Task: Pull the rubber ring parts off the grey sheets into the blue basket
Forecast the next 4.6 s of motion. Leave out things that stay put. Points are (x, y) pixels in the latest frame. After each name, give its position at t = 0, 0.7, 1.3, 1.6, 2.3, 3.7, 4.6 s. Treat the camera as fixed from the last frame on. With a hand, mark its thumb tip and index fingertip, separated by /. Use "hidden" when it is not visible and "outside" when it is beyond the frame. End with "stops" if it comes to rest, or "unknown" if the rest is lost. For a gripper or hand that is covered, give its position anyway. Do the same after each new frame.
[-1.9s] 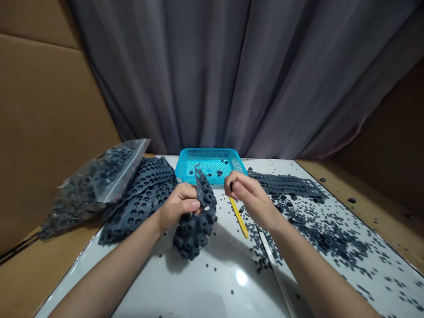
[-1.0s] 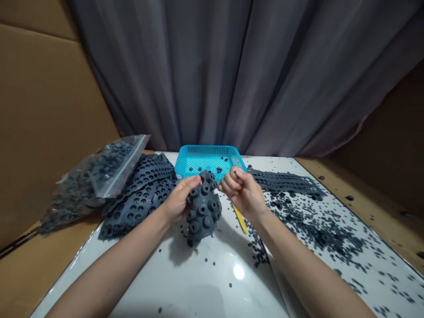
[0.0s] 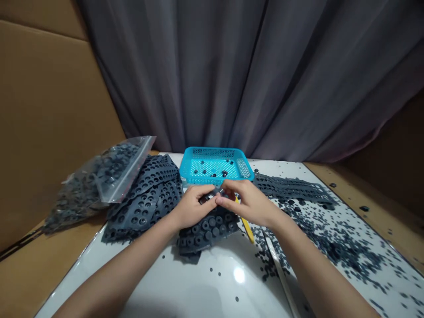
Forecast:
grey rubber sheet with ring parts: (208, 225) (209, 223) (213, 227) (211, 224) (213, 223) (208, 216) (204, 224)
left hand: (220, 196)/(210, 206) (220, 194)/(222, 202) (219, 196)/(219, 204) (226, 201)/(212, 200) (221, 194)/(213, 192) (216, 187)/(216, 190) (211, 193)/(204, 205)
right hand: (219, 198)/(226, 201) (229, 191)/(232, 198) (238, 171)/(238, 170) (241, 172)/(240, 169) (224, 195)/(236, 201) (226, 187)/(231, 185) (220, 200)/(231, 209)

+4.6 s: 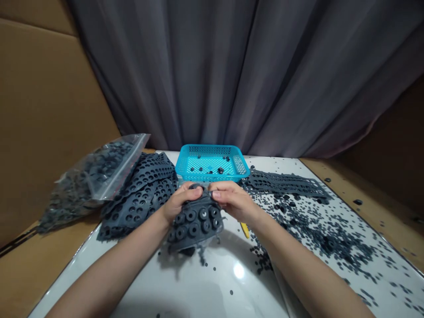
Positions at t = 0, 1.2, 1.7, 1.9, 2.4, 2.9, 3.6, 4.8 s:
grey rubber sheet with ring parts: (196, 219) (200, 219) (195, 212) (199, 214) (198, 208) (203, 220) (195, 209) (195, 218)
small dark rubber ring: hidden hidden (240, 166) (230, 161) hidden hidden hidden hidden
left hand: (202, 188)/(197, 200) (209, 182)/(204, 199) (199, 179)/(195, 192) (205, 174)/(204, 189) (207, 177)/(203, 191) (209, 180)/(200, 197) (194, 167)/(189, 179) (206, 175)/(194, 189)
right hand: (211, 195)/(223, 204) (206, 197)/(218, 198) (235, 165)/(241, 181) (230, 157)/(232, 167) (211, 183)/(221, 183) (207, 189)/(222, 202) (223, 167)/(226, 181) (208, 192)/(220, 203)

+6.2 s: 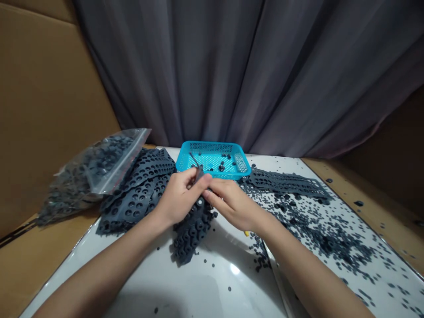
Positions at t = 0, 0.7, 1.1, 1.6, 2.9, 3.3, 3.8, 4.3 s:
grey rubber sheet with ring parts: (194, 224) (202, 207) (200, 210) (203, 179) (199, 199) (200, 186) (197, 198) (205, 200)
left hand: (213, 179)/(201, 192) (202, 170)/(193, 184) (203, 166)/(198, 180) (198, 162)/(196, 169) (189, 157)/(184, 176) (197, 159)/(191, 178) (197, 165)/(196, 181) (201, 164)/(196, 179)
right hand: (203, 191)/(212, 203) (212, 179)/(216, 189) (224, 161)/(226, 171) (216, 160)/(219, 165) (227, 152)/(228, 171) (226, 163)/(228, 159) (199, 186)/(212, 193) (217, 165)/(220, 179)

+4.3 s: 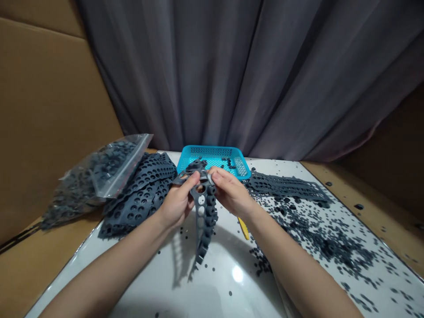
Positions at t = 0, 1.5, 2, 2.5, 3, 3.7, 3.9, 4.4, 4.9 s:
grey rubber sheet with ring parts: (205, 203) (197, 214) (204, 197) (202, 193) (215, 209) (203, 183) (200, 177) (206, 210) (214, 213)
left hand: (201, 168)/(196, 182) (198, 170)/(187, 190) (200, 167)/(195, 184) (203, 177)/(199, 193) (210, 178)/(207, 190) (202, 172)/(196, 188) (201, 175)/(198, 190) (208, 178)/(200, 197) (198, 168)/(187, 192)
right hand: (216, 169)/(219, 182) (207, 176)/(212, 190) (229, 163)/(227, 162) (204, 196)/(213, 197) (209, 182)/(215, 193) (228, 171)/(228, 165) (212, 186)/(214, 186) (205, 192)/(210, 202) (228, 163)/(233, 175)

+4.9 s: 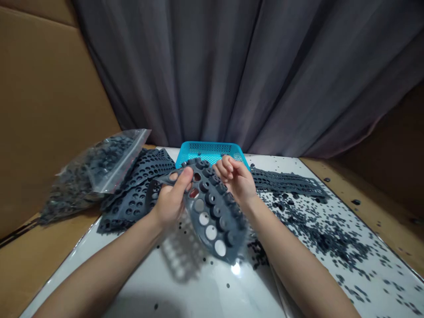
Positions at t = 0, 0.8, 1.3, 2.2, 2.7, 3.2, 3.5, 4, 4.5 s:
grey rubber sheet with ring parts: (212, 208) (196, 180) (203, 177) (197, 199) (197, 181) (192, 173) (199, 190) (214, 199) (216, 203)
left hand: (197, 162)/(186, 187) (193, 160)/(184, 179) (199, 166)/(195, 182) (201, 166)/(196, 189) (181, 156)/(183, 173) (194, 168)/(197, 180) (194, 170)/(195, 185) (199, 165)/(190, 182) (197, 170)/(180, 192)
right hand: (227, 158)/(232, 170) (235, 155)/(228, 184) (224, 158)/(225, 155) (206, 175)/(210, 187) (239, 148)/(238, 160) (216, 169)/(217, 169) (195, 187)/(204, 191) unknown

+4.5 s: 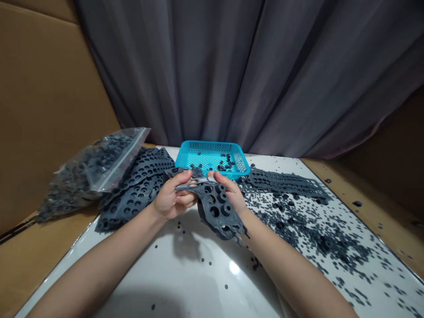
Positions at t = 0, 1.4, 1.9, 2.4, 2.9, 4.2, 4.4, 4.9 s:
grey rubber sheet with ring parts: (215, 203) (208, 191) (202, 198) (205, 178) (200, 175) (206, 181) (194, 176) (196, 184)
left hand: (196, 169)/(179, 192) (199, 166)/(191, 187) (209, 175)/(201, 196) (196, 165)/(189, 183) (197, 166)/(189, 184) (198, 166)/(198, 176) (198, 171)/(199, 178) (205, 184)/(194, 197)
right hand: (212, 167)/(215, 184) (212, 168)/(211, 178) (205, 188)/(208, 197) (233, 153)/(231, 168) (227, 165)/(229, 155) (217, 165)/(218, 177) (205, 173)/(210, 186) (209, 177)/(217, 190)

